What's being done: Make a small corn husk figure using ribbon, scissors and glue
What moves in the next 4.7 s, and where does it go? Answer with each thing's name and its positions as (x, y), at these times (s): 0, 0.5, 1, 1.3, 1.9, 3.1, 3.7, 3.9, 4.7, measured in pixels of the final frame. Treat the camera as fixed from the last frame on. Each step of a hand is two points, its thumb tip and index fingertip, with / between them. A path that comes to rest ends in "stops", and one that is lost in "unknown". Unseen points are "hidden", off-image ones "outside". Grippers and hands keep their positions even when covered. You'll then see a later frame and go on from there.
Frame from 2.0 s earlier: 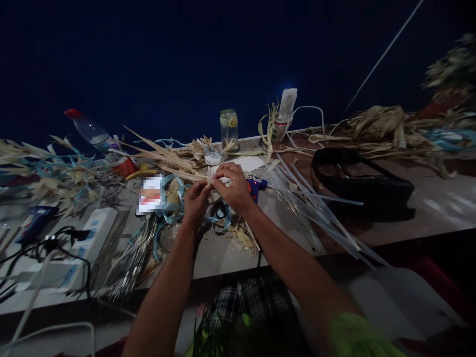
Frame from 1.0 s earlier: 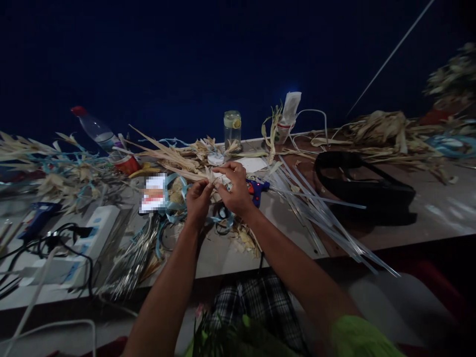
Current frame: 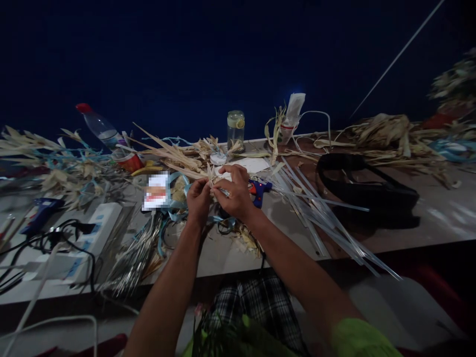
small corn husk figure: (215, 179) (216, 180) (224, 182) (223, 183) (217, 180) (204, 175) stops
left hand: (213, 182)/(211, 181) (214, 183)/(212, 181) (222, 188)/(221, 185) (224, 189)/(222, 185) (219, 186)/(216, 182) (210, 182)/(205, 181) (207, 181)/(203, 181) (209, 181)/(205, 181) (206, 178)/(204, 181)
right hand: (215, 190)/(213, 190) (240, 165)/(235, 173) (227, 174)/(230, 178) (225, 176)/(230, 180) (244, 158)/(237, 167) (231, 184)/(225, 184) (225, 183)/(220, 183) (221, 186)/(215, 185) unknown

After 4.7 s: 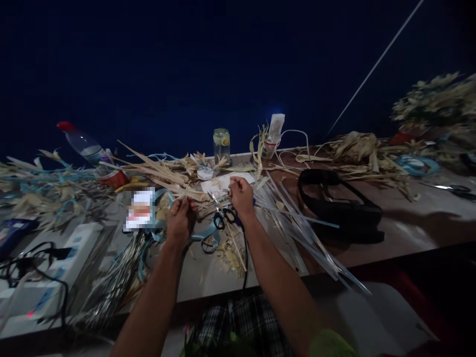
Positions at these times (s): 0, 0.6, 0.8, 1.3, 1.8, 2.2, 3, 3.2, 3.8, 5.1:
black-handled scissors: (219, 209) (219, 209) (219, 209) (219, 209) (219, 209) (219, 209) (219, 209) (219, 209) (215, 209) (203, 202)
left hand: (189, 199)/(189, 201) (189, 200)/(191, 203) (192, 201)/(192, 201) (192, 201)/(192, 201) (193, 200)/(196, 202) (195, 200)/(197, 202) (194, 200)/(198, 202) (196, 201)/(198, 202) (193, 201)/(196, 203) (189, 200)/(192, 201)

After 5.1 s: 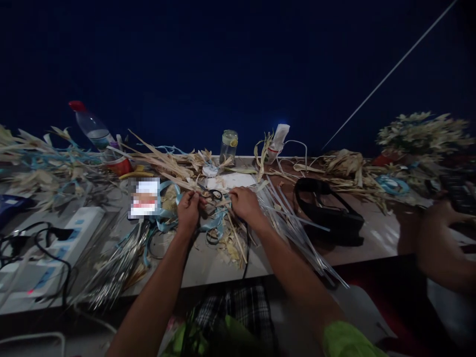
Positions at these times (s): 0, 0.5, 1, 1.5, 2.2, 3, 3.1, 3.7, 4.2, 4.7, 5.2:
small corn husk figure: (195, 186) (198, 188) (197, 186) (206, 194) (204, 189) (209, 193) (209, 193) (203, 196) (208, 199) (206, 198) (203, 195)
long corn husk strip: hidden hidden (226, 204) (211, 212) (215, 209) (211, 219) (210, 221) stops
left hand: (199, 193)/(200, 195) (203, 195)/(206, 197) (202, 195)/(202, 194) (210, 198)/(208, 199) (206, 193)/(211, 198) (213, 202)/(216, 202) (214, 202)/(217, 205) (202, 204)/(208, 197) (208, 203)/(214, 199) (206, 202)/(211, 199) (206, 200)/(207, 196)
right hand: (231, 196)/(228, 194) (230, 205)/(230, 206) (227, 193)/(230, 197) (215, 201)/(217, 201) (219, 199)/(222, 200) (211, 196)/(211, 198) (215, 191)/(215, 193) (238, 163)/(238, 167) (212, 165)/(210, 166) (211, 169)/(209, 172) (223, 177)/(220, 180)

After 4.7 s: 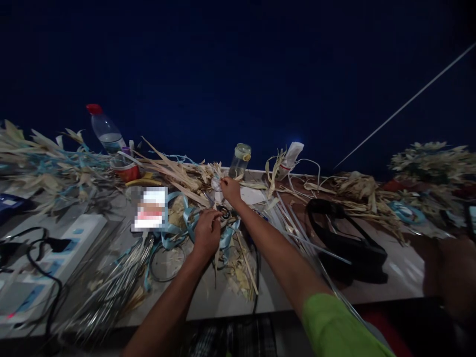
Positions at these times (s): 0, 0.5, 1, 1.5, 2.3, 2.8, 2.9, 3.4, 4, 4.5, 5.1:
black-handled scissors: (221, 211) (221, 211) (221, 211) hidden hidden hidden hidden hidden (221, 215) (218, 212) (233, 202)
blue hot glue gun: (265, 226) (265, 226) (265, 226) (265, 224) (264, 221) (272, 216) (271, 216) (276, 221) stops
long corn husk strip: (217, 244) (217, 240) (218, 243) (219, 246) (219, 238) (220, 238) (219, 238) (220, 239) (219, 240) (219, 240) (231, 239)
left hand: (217, 219)/(223, 216) (217, 216)/(218, 212) (218, 217)/(220, 213) (229, 222)/(226, 214) (215, 212)/(216, 218) (212, 209)/(211, 206) (215, 210)/(213, 208) (216, 211)/(215, 212) (211, 209)/(208, 209) (207, 208)/(205, 209) (219, 213)/(215, 212)
right hand: (222, 181)/(219, 184) (236, 193)/(232, 194) (236, 215)/(228, 213) (233, 216)/(228, 216) (258, 224)/(269, 212) (266, 218)/(276, 211) (265, 217)/(275, 211) (241, 239)/(245, 242) (229, 216)/(225, 214) (225, 215)/(222, 206) (230, 208)/(240, 192)

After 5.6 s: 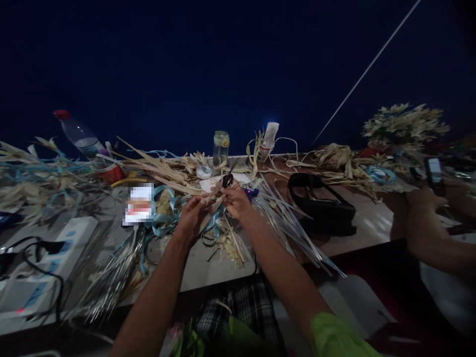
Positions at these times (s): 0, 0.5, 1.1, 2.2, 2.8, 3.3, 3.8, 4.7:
small corn husk figure: (208, 198) (192, 195) (193, 194) (199, 193) (197, 192) (199, 193) (198, 193) (184, 196)
black-handled scissors: (222, 184) (242, 174) (235, 183) (219, 194) (207, 202) (208, 202) (209, 202) (208, 205)
long corn husk strip: (213, 217) (196, 222) (195, 225) (213, 212) hidden hidden hidden hidden
left hand: (207, 201)/(205, 204) (195, 198)/(194, 200) (192, 196)/(191, 196) (199, 196)/(194, 199) (195, 195)/(192, 197) (197, 196)/(196, 198) (197, 196)/(195, 198) (182, 194)/(172, 193)
right hand: (221, 190)/(226, 178) (244, 177)/(241, 170) (223, 192)/(229, 184) (215, 200)/(216, 189) (204, 213)/(206, 203) (206, 210)/(206, 201) (206, 210)/(205, 202) (209, 214)/(204, 207)

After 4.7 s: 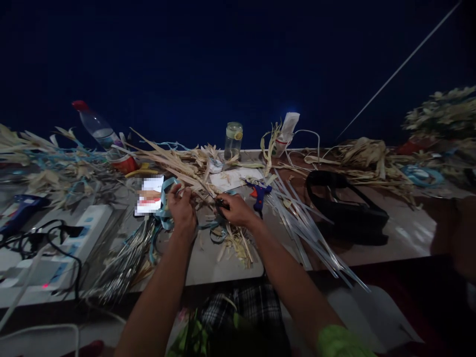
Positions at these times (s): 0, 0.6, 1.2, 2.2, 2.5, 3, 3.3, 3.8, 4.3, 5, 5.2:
small corn husk figure: (192, 189) (202, 190) (212, 191) (198, 192) (199, 192) (198, 193) (197, 192) (197, 191) (197, 190) (209, 193) (211, 194)
black-handled scissors: (216, 200) (230, 187) (228, 187) (215, 202) (213, 202) (214, 204) (214, 204) (214, 205) (212, 204) (220, 198) (221, 198)
right hand: (217, 209)/(213, 202) (221, 195)/(227, 184) (221, 196)/(225, 185) (212, 212)/(213, 202) (212, 213)/(212, 203) (211, 214)/(211, 207) (211, 215)/(209, 209) (210, 216)/(209, 210) (212, 216)/(211, 211) (224, 201)/(224, 196) (222, 204)/(225, 198)

